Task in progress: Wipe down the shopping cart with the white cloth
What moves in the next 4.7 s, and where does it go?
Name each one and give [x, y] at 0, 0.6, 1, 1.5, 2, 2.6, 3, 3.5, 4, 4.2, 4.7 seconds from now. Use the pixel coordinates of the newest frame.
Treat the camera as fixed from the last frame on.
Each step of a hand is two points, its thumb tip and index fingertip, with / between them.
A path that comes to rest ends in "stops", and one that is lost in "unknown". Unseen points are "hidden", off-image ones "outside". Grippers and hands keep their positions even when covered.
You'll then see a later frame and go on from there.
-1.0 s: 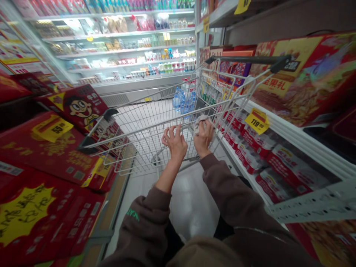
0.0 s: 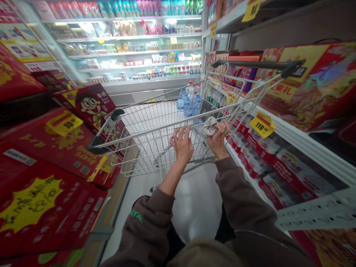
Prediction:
white cloth: [210, 126] [209, 130] [211, 130] [209, 126] [210, 128] [208, 127] [205, 128] [207, 125] [197, 128] [197, 129] [202, 127]
left hand: [188, 139]/[189, 126] [189, 139]/[189, 126] [189, 139]/[189, 126] [189, 139]/[189, 127] [189, 140]/[189, 127] [186, 140]/[187, 128] [170, 143]/[167, 131] [170, 147]/[168, 132] [170, 147]/[169, 133] [170, 147]/[170, 133] [156, 148]/[155, 138]
right hand: [209, 132]/[212, 123] [205, 137]/[202, 124] [212, 137]/[202, 127] [210, 132]/[203, 125] [207, 134]/[201, 124] [211, 134]/[204, 122] [208, 135]/[201, 123] [206, 136]/[202, 122] [198, 135]/[193, 125] [198, 136]/[193, 125] [202, 136]/[198, 124]

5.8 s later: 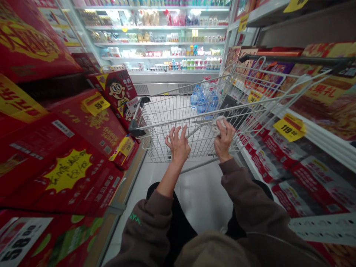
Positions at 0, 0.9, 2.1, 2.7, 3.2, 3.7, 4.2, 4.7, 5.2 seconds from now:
white cloth: [220, 125] [215, 121] [187, 131] [174, 132] [167, 138] [157, 150] [148, 142] [149, 152] [152, 153]
left hand: [184, 139]/[185, 126] [177, 139]/[177, 128] [163, 147]/[162, 134] [153, 147]/[154, 138] [138, 149]/[137, 140] [135, 146]/[139, 142] [134, 141]/[138, 139] [132, 144]/[138, 141] [125, 148]/[143, 144]
right hand: [220, 133]/[215, 121] [214, 132]/[210, 120] [188, 139]/[179, 129] [174, 143]/[164, 136] [155, 148]/[148, 143] [139, 152]/[134, 146] [140, 152]/[129, 144] [144, 160]/[137, 154] [150, 159]/[142, 151]

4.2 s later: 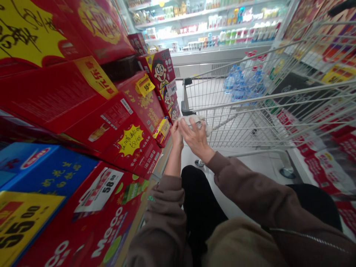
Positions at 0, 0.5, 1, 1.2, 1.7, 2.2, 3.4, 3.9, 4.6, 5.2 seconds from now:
white cloth: [196, 124] [193, 134] [195, 135] [204, 140] [207, 133] [210, 134] [223, 129] [228, 119] [229, 116] [233, 124]
left hand: [180, 122]/[182, 120] [178, 124]/[182, 122] [172, 128]/[186, 126] [174, 128]/[189, 128] [178, 128]/[192, 126] [187, 128]/[195, 123] [212, 121]/[209, 112] [210, 123]/[206, 113] stops
right hand: [188, 133]/[179, 123] [188, 141]/[182, 135] [193, 141]/[186, 132] [204, 141]/[196, 132] [202, 140]/[194, 136] [204, 135]/[196, 131] [217, 133]/[210, 128] [223, 130]/[215, 124] [223, 128]/[216, 123] [229, 127]/[221, 125]

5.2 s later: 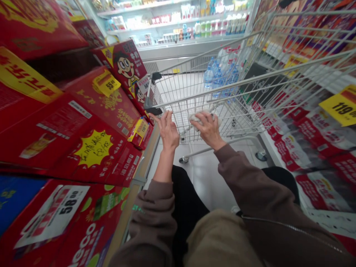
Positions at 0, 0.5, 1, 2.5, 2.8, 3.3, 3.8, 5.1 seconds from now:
white cloth: [201, 119] [208, 107] [209, 126] [221, 110] [222, 122] [229, 111] [233, 115] [229, 124]
left hand: [173, 123]/[173, 111] [171, 124]/[171, 111] [169, 122]/[169, 110] [193, 117]/[194, 107] [193, 117]/[194, 107] [191, 118]/[193, 108] [194, 119]/[193, 109] [203, 107]/[206, 105]
right hand: [198, 122]/[191, 120] [205, 121]/[198, 117] [202, 128]/[195, 127] [213, 120]/[207, 116] [213, 124]/[207, 121] [221, 120]/[214, 117] [231, 123]/[221, 119] [224, 125]/[219, 126]

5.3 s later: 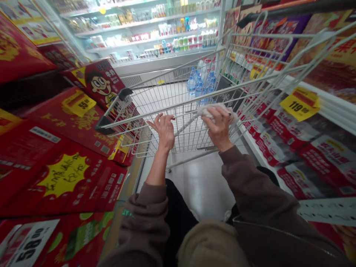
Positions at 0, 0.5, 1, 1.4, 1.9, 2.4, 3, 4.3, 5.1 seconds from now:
white cloth: [216, 113] [213, 118] [214, 130] [213, 130] [221, 129] [218, 130] [223, 129] [233, 122] [233, 125]
left hand: [169, 122]/[176, 119] [166, 121]/[174, 119] [197, 122]/[195, 111] [198, 119]/[197, 109] [196, 124]/[195, 111] [197, 126]/[194, 112] [197, 128]/[194, 112] [223, 120]/[218, 108] [213, 115]/[216, 109]
right hand: [207, 125]/[201, 124] [206, 128]/[200, 127] [203, 129]/[198, 129] [204, 131]/[200, 132] [212, 135]/[207, 134] [216, 132]/[207, 132] [220, 134]/[211, 131] [232, 127]/[222, 126] [228, 126]/[221, 127]

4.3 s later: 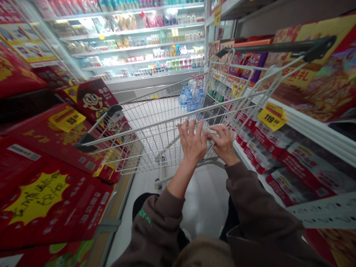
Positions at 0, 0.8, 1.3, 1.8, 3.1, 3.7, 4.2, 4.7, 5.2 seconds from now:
white cloth: [216, 133] [216, 135] [211, 141] [225, 126] [233, 117] [231, 132] [237, 134] [230, 140] [243, 118]
left hand: [205, 132]/[201, 121] [195, 128]/[200, 122] [187, 131]/[192, 123] [213, 126]/[212, 116] [209, 126]/[207, 116] stops
right hand: [216, 138]/[207, 137] [212, 137]/[207, 138] [214, 150]/[205, 147] [226, 138]/[216, 130] [231, 131]/[226, 118] [232, 140]/[223, 129] [242, 139]/[233, 128] [232, 146]/[223, 136] [240, 133]/[232, 120]

